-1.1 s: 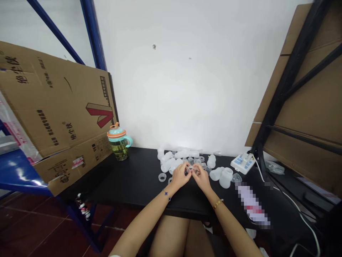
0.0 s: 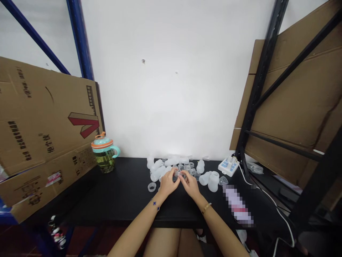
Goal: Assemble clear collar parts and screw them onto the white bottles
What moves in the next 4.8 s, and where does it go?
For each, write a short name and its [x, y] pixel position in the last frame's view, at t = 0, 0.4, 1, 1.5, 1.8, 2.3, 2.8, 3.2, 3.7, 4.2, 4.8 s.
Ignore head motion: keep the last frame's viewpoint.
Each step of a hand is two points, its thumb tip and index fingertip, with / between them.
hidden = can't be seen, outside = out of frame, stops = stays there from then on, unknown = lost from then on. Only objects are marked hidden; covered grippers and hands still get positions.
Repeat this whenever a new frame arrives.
clear collar with nipple: [178, 173] [179, 172] [180, 175] [181, 176] [181, 176] [178, 173] [171, 169] stops
white plastic bottle: [214, 181] [214, 181] [214, 181] [213, 180] [213, 180] [201, 170] [183, 172] [179, 177] [178, 177] [182, 173] [182, 173]
left hand: [178, 176]/[178, 170] [180, 175]/[179, 168] [183, 177]/[182, 170] [184, 178]/[182, 172] [183, 177]/[181, 171] [181, 174]/[179, 169] [173, 167]/[172, 164] [174, 167]/[172, 164] [175, 168]/[173, 165] [172, 165]/[172, 164] [171, 164]/[172, 165]
right hand: [181, 176]/[180, 173] [182, 177]/[182, 168] [200, 177]/[198, 170] [210, 177]/[219, 169] [209, 180]/[217, 172] [197, 170]/[204, 164] [180, 172]/[184, 165] [176, 180]/[179, 171] [176, 181]/[177, 173] [180, 175]/[182, 172] [180, 175]/[182, 171]

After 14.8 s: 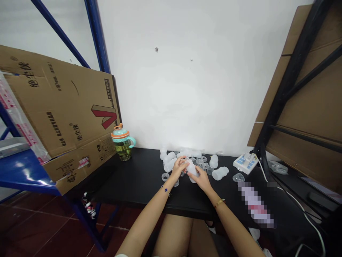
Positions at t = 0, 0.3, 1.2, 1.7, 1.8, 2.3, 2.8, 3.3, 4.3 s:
white plastic bottle: [192, 169] [192, 169] [193, 173] [193, 174] [193, 174] [193, 176] [194, 177] [194, 177] [192, 174]
right hand: [189, 173]/[190, 168] [189, 173]/[190, 169] [191, 172]/[188, 169] [192, 172]/[189, 170] [192, 172]/[189, 171] [193, 173]/[189, 174] [194, 173]/[190, 175] [195, 173]/[189, 174] [194, 168]/[189, 169]

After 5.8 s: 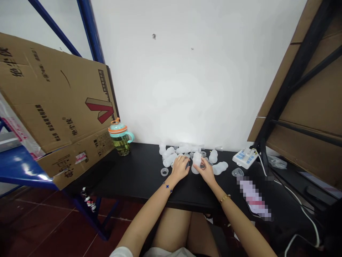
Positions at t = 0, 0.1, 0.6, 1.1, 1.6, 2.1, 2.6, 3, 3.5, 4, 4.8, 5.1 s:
clear collar with nipple: [197, 156] [196, 157] [194, 160] [194, 159] [194, 159] [194, 159] [194, 159] [195, 159] [194, 158] [192, 158] [189, 160] [189, 160]
clear dome cap: hidden hidden [186, 160] [186, 158] [180, 154] [181, 154] stops
left hand: [189, 167]/[191, 162] [188, 166]/[191, 160] [187, 165]/[189, 160] [187, 161]/[187, 156] [185, 154]/[181, 151] [179, 150]/[181, 151] [180, 151]/[180, 152] [181, 152]/[179, 151] [180, 151]/[180, 149] [179, 150]/[179, 150] [180, 151]/[180, 149] [182, 152]/[181, 149]

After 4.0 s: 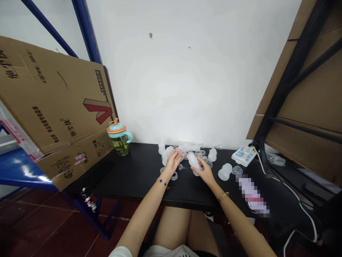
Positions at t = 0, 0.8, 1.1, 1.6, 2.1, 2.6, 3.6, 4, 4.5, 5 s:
left hand: [178, 150]/[178, 149] [179, 150]/[179, 148] [181, 151]/[180, 148] [183, 153]/[182, 149] [183, 153]/[183, 149] [183, 153]/[183, 150] [185, 154]/[184, 150] [186, 157]/[185, 150] stops

